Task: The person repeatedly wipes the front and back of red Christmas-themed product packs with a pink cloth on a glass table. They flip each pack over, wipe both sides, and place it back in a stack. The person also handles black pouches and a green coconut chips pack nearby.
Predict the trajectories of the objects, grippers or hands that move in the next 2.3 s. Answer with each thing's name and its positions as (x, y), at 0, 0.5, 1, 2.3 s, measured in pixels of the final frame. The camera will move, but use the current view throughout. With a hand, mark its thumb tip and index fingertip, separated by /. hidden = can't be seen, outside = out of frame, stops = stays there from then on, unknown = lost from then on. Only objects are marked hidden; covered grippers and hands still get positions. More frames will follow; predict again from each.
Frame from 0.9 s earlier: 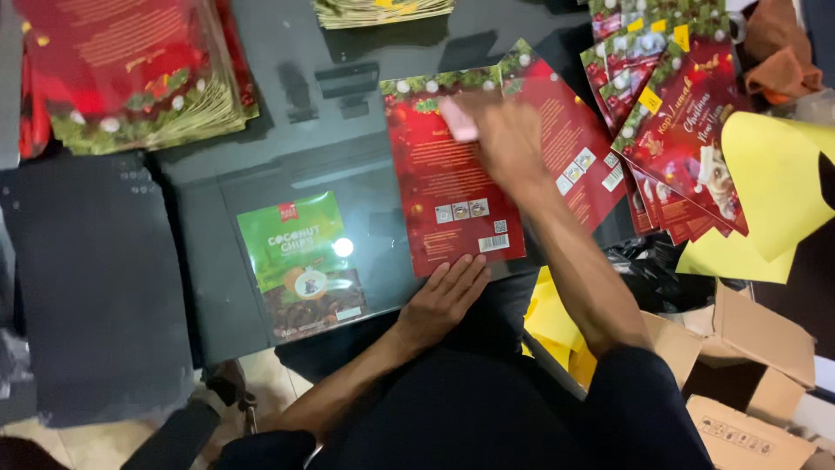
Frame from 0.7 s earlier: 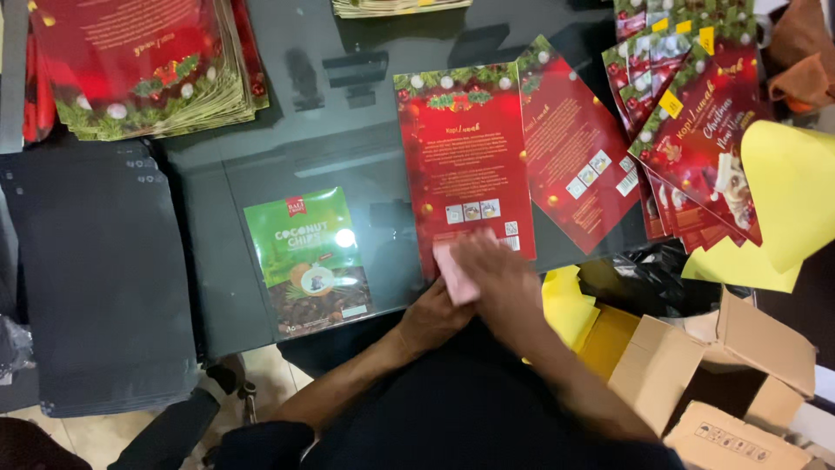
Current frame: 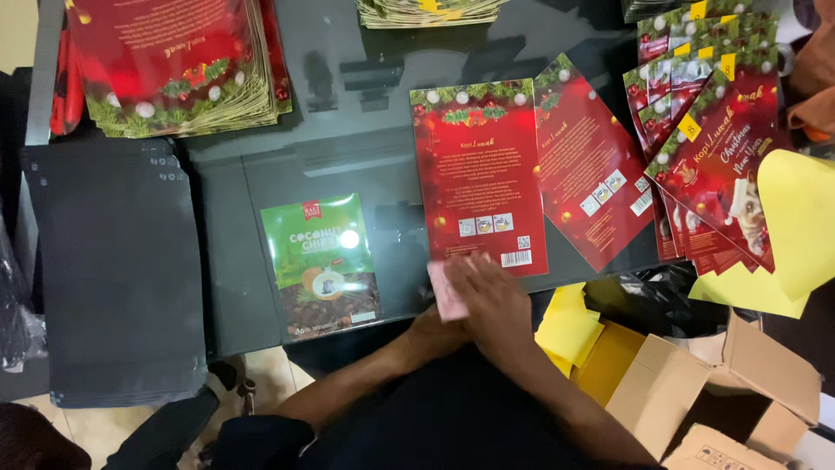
pink cloth: (446, 291) (428, 244) (460, 213) (521, 219)
red Christmas-themed pack: (479, 181) (475, 182) (478, 186) (465, 204)
left hand: (486, 306)/(490, 301) (429, 248)/(436, 228) (445, 284)/(440, 180) (520, 329)/(525, 270)
right hand: (459, 284)/(446, 261) (458, 234)/(442, 216) (459, 211)/(461, 215) (544, 219)/(531, 208)

